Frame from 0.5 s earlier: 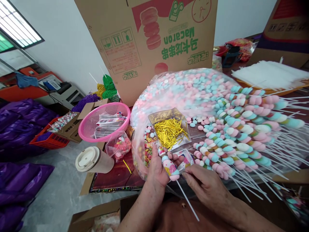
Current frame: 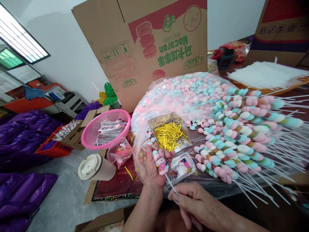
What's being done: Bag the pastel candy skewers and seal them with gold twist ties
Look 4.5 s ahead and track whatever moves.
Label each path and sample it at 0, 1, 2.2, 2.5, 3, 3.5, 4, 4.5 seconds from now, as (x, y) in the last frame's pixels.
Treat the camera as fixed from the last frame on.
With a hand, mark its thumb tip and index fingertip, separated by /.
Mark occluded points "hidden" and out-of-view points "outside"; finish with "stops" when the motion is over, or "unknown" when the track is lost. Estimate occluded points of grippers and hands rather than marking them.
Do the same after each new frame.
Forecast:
pastel candy skewer: (159, 159) (158, 158) (170, 169) (170, 171) (170, 171) (168, 169) (166, 164) (164, 167)
clear printed candy bag: (159, 158) (156, 157) (170, 168) (169, 169) (169, 169) (167, 167) (165, 163) (162, 165)
left hand: (149, 144)/(157, 151) (145, 142)/(153, 148) (166, 150)/(171, 152) (164, 152)/(170, 157) (164, 151)/(169, 156) (160, 150)/(168, 159) (156, 149)/(163, 153) (153, 148)/(154, 147)
right hand: (169, 191)/(178, 210) (193, 188)/(183, 176) (173, 174)/(174, 174) (187, 168)/(184, 171) (182, 177)/(172, 171) (180, 176)/(177, 180) (177, 167)/(178, 176) (175, 168)/(172, 173)

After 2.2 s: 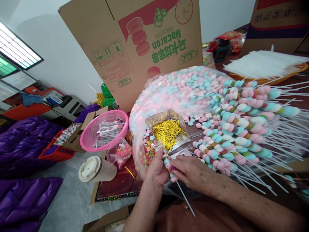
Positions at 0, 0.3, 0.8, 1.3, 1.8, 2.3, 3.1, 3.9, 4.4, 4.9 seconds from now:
pastel candy skewer: (169, 166) (169, 168) (168, 168) (166, 166) (165, 162) (162, 164) (154, 160) (160, 150) (162, 158) (166, 171)
clear printed candy bag: (168, 165) (168, 166) (167, 166) (165, 164) (163, 161) (161, 163) (153, 159) (160, 149) (161, 158) (166, 171)
left hand: (164, 148)/(169, 149) (162, 149)/(168, 154) (163, 149)/(167, 153) (158, 148)/(166, 157) (154, 147)/(161, 151) (151, 146)/(152, 145) (144, 147)/(150, 148) (161, 143)/(167, 144) (160, 167)/(153, 149) (174, 167)/(179, 172)
right hand: (172, 171)/(173, 171) (185, 164)/(183, 167) (180, 173)/(171, 168) (178, 173)/(175, 177) (175, 164)/(176, 173) (172, 165)/(170, 170) (183, 164)/(182, 171) (176, 164)/(183, 179) (185, 164)/(199, 180) (177, 161)/(177, 164)

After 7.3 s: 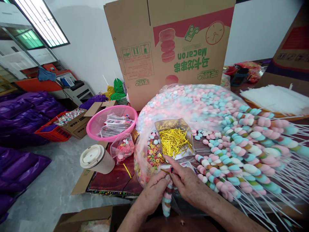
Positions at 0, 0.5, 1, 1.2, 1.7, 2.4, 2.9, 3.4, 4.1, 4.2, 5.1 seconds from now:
pastel candy skewer: (167, 196) (170, 201) (168, 191) (167, 194) (169, 160) (166, 199) hidden hidden hidden hidden hidden
clear printed candy bag: (167, 196) (170, 203) (168, 191) (167, 194) (169, 160) (166, 199) hidden hidden hidden hidden hidden
gold twist tie: (165, 161) (172, 180) (173, 166) (169, 167) hidden hidden hidden hidden hidden hidden hidden
clear printed candy bag: hidden hidden hidden hidden hidden hidden hidden (182, 176) (185, 169) (188, 166) (197, 165)
left hand: (172, 175)/(172, 185) (173, 185)/(178, 175) (174, 166)/(174, 171) (173, 163)/(172, 169) (139, 149)/(158, 145) (177, 177)/(177, 190) (202, 174)/(198, 161) (178, 163)/(177, 167) (189, 166)/(186, 165) (191, 167)/(188, 163) (200, 173)/(196, 179)
right hand: (172, 175)/(163, 158) (172, 185)/(166, 188) (175, 170)/(176, 179) (172, 175)/(171, 181) (174, 170)/(172, 177) (175, 174)/(177, 184) unknown

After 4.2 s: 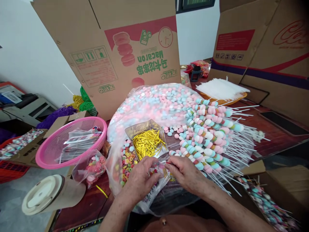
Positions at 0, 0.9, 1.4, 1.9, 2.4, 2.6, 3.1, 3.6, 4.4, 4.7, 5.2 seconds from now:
clear printed candy bag: (157, 171) (163, 168) (165, 168) (165, 167) (164, 167) (152, 150) (147, 158) (143, 152) (135, 160) (134, 157) (137, 159)
pastel candy skewer: hidden hidden (197, 156) (199, 155) (184, 163) (178, 166) (163, 171) (159, 166) (152, 177) (152, 175) (145, 165)
left hand: (160, 171)/(158, 168) (166, 176)/(165, 182) (161, 171)/(161, 183) (152, 175)/(160, 170) (160, 167)/(161, 164) (138, 155)/(140, 136) (140, 145)/(155, 151) (137, 151)/(148, 151) (130, 145)/(140, 151) (130, 146)/(139, 146) (139, 148)/(146, 153)
right hand: (165, 165)/(172, 173) (170, 166)/(172, 170) (193, 156)/(199, 168) (230, 170)/(216, 161) unknown

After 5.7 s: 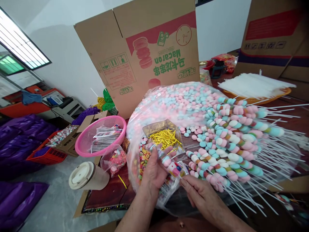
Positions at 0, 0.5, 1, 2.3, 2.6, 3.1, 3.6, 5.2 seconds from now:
clear printed candy bag: (165, 160) (162, 166) (160, 189) (146, 188) (152, 185) (155, 191) (160, 185) (158, 162)
pastel candy skewer: (168, 163) (164, 167) (160, 189) (146, 188) (152, 185) (155, 191) (160, 185) (158, 162)
gold twist tie: hidden hidden hidden (164, 139) (159, 166) (154, 168) (160, 171) hidden
left hand: (160, 148)/(168, 149) (164, 184)/(160, 168) (172, 188)/(173, 195) (147, 172)/(150, 173) (153, 169)/(155, 169) (155, 171)/(159, 169) (159, 173)/(164, 182) unknown
right hand: (181, 179)/(189, 197) (182, 183)/(194, 198) (165, 179)/(168, 185) (169, 142)/(168, 146) (164, 163)/(171, 171) (158, 177)/(164, 186) (163, 175)/(170, 185) (163, 173)/(165, 180)

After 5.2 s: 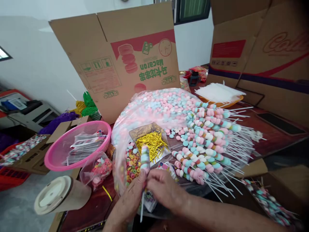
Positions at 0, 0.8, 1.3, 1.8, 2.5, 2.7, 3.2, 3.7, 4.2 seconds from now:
clear printed candy bag: hidden (163, 177) (157, 157) (167, 155) (159, 157) (157, 158) (160, 158) (164, 161) (139, 141)
pastel candy skewer: hidden hidden hidden hidden (183, 149) (183, 154) (181, 159) (179, 165) (159, 158)

